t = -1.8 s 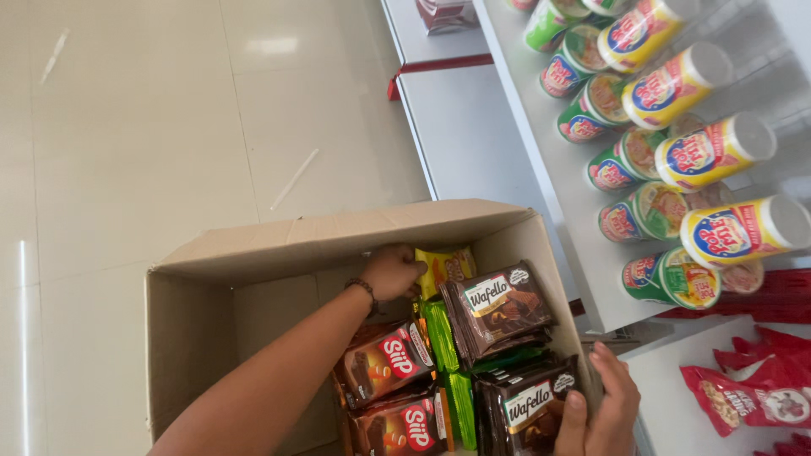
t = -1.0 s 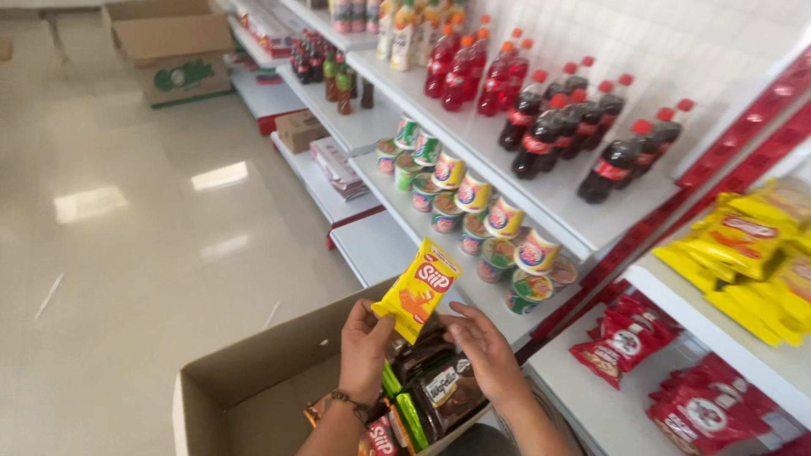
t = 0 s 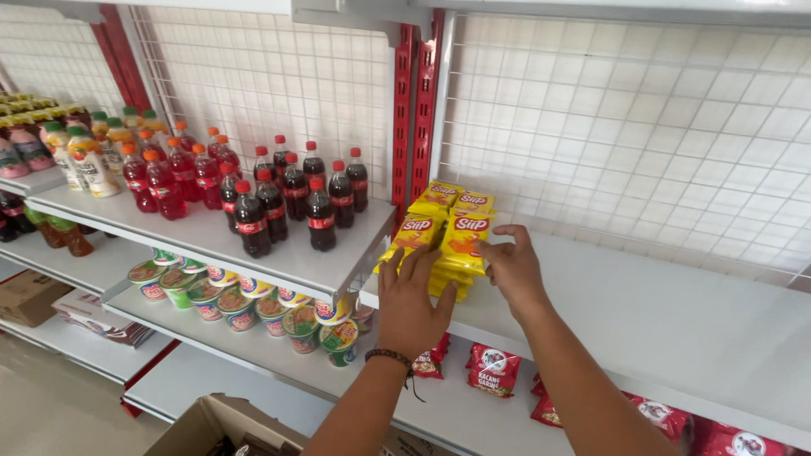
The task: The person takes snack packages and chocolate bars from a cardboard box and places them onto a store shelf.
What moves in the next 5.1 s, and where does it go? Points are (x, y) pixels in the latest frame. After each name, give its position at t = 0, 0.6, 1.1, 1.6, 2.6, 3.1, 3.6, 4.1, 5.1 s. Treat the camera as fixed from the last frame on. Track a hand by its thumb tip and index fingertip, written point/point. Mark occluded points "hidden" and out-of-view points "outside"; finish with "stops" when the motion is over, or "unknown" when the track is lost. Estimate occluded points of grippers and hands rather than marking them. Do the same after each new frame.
yellow Siip snack pack: hidden hidden hidden hidden outside outside (265, 361) (406, 264) (437, 194)
left hand: (450, 284)/(437, 257) (350, 322)/(355, 300) outside outside outside outside (245, 418)/(254, 393) (384, 299)/(366, 286) (428, 191)/(418, 192)
right hand: (475, 242)/(493, 233) (483, 289)/(483, 279) (298, 449)/(297, 436) (285, 454)/(287, 436) (271, 455)/(272, 437) outside/(287, 433) (296, 376)/(315, 342) (428, 276)/(445, 243) (516, 244)/(517, 229)

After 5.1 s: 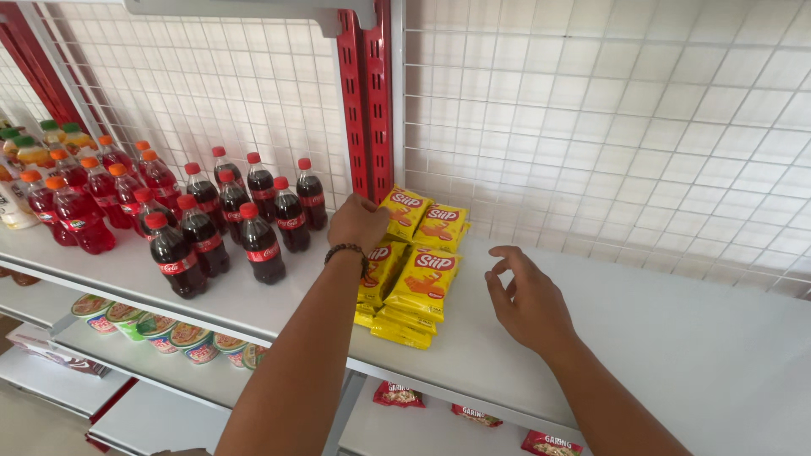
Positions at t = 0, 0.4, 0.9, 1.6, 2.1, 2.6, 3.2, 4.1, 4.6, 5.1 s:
brown Wafello wafer pack: outside outside outside outside outside outside outside (547, 309) (506, 279) (502, 251)
left hand: (389, 211)/(379, 212) (352, 213)/(349, 212) outside outside outside outside outside (545, 413)/(541, 398) (550, 387)/(536, 387) (549, 381)/(536, 384)
right hand: (491, 277)/(492, 257) (487, 281)/(489, 256) (495, 274)/(494, 256) outside outside outside outside (575, 311)/(594, 295) (524, 302)/(533, 275) (518, 267)/(527, 249)

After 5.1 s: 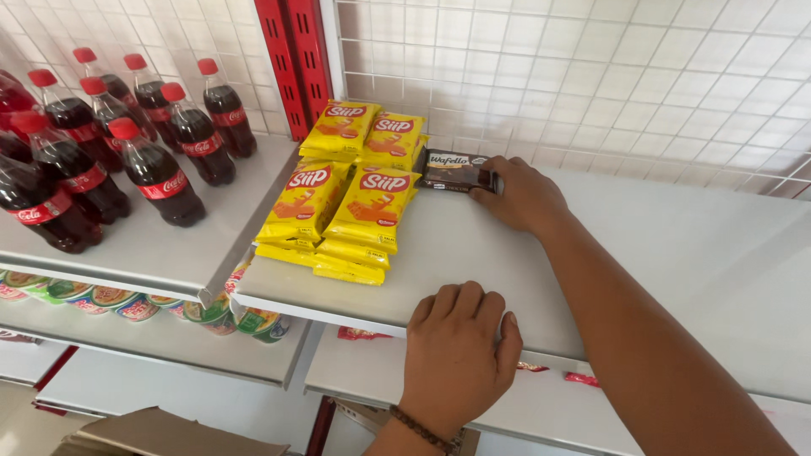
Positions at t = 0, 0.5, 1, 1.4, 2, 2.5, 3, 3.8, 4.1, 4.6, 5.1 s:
brown Wafello wafer pack: outside outside outside outside outside outside outside (520, 176) (490, 156) (465, 164) (464, 164)
left hand: (508, 318)/(493, 322) (508, 321)/(496, 325) outside/(477, 414) outside outside outside outside (502, 334)/(503, 324) (508, 303)/(498, 290) stops
right hand: (474, 190)/(485, 169) (481, 200)/(495, 163) (509, 274)/(503, 264) outside outside outside outside (567, 206)/(570, 186) (528, 165)/(531, 150) (491, 173)/(503, 164) (491, 189)/(499, 171)

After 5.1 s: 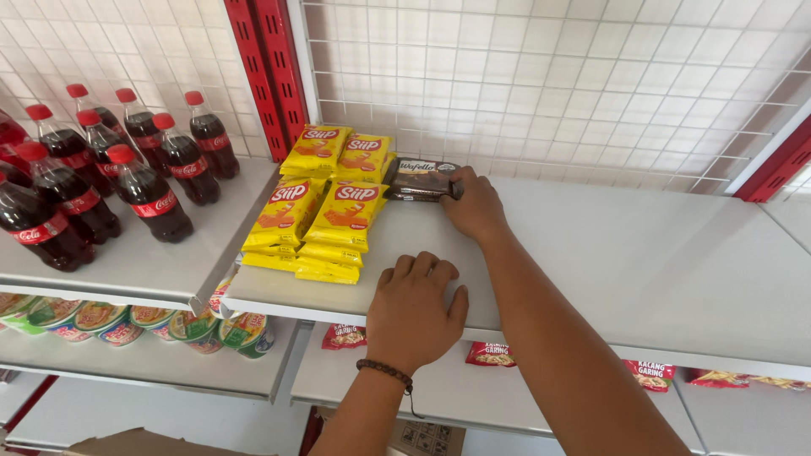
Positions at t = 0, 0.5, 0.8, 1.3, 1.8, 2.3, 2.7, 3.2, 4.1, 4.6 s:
brown Wafello wafer pack: outside outside outside outside outside outside outside (275, 375) (449, 164) (432, 168)
left hand: (460, 288)/(452, 278) (457, 286)/(451, 280) (457, 285)/(449, 283) outside outside outside outside (144, 444)/(165, 415) (478, 284)/(469, 270) (478, 284)/(467, 270)
right hand: (445, 197)/(453, 181) (451, 204)/(464, 176) (460, 227)/(476, 198) (365, 413)/(357, 390) outside outside outside (325, 383)/(341, 344) (479, 169)/(486, 161) (460, 180)/(464, 174)

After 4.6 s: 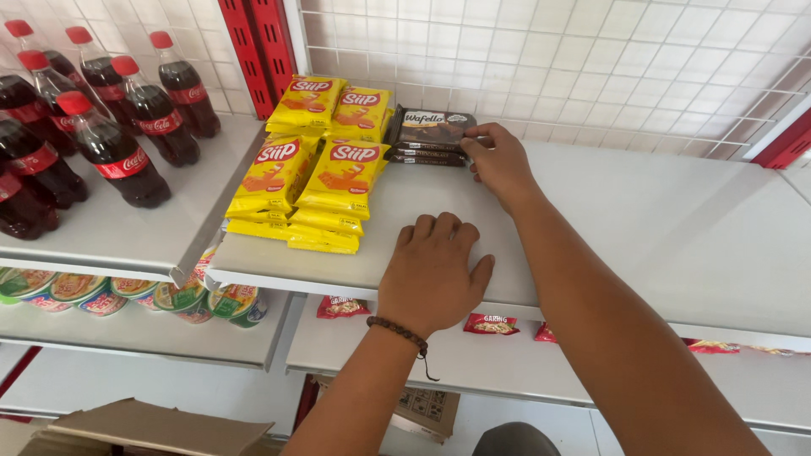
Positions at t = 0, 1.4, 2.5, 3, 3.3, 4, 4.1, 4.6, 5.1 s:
brown Wafello wafer pack: hidden outside outside outside outside (501, 130) (502, 125) (455, 112) (439, 117)
left hand: (485, 257)/(472, 242) outside outside outside outside (445, 297)/(443, 287) (478, 274)/(473, 268) (484, 248)/(473, 249) (486, 249)/(473, 248)
right hand: (464, 142)/(468, 136) (291, 379)/(285, 371) outside outside outside/(177, 413) (542, 153)/(553, 128) (538, 136)/(548, 115) (485, 114)/(492, 107) (471, 130)/(469, 121)

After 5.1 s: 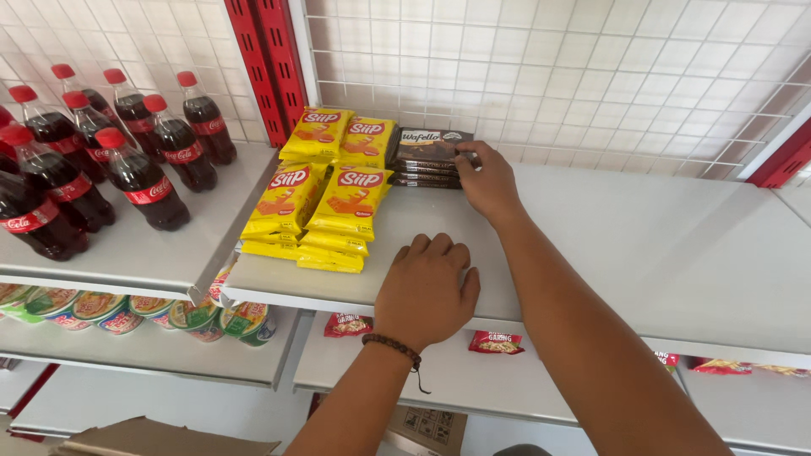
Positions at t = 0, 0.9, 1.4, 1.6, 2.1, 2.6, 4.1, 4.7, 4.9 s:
brown Wafello wafer pack: outside outside outside outside outside outside (469, 132) (443, 135) (442, 134)
left hand: (472, 270)/(461, 269) (389, 393)/(383, 395) outside outside outside outside (467, 267)/(459, 264) (472, 273)/(466, 263) (473, 275)/(465, 263)
right hand: (461, 157)/(460, 148) (411, 232)/(407, 222) outside outside outside outside (509, 143)/(518, 136) (479, 142)/(483, 140) (480, 146)/(481, 142)

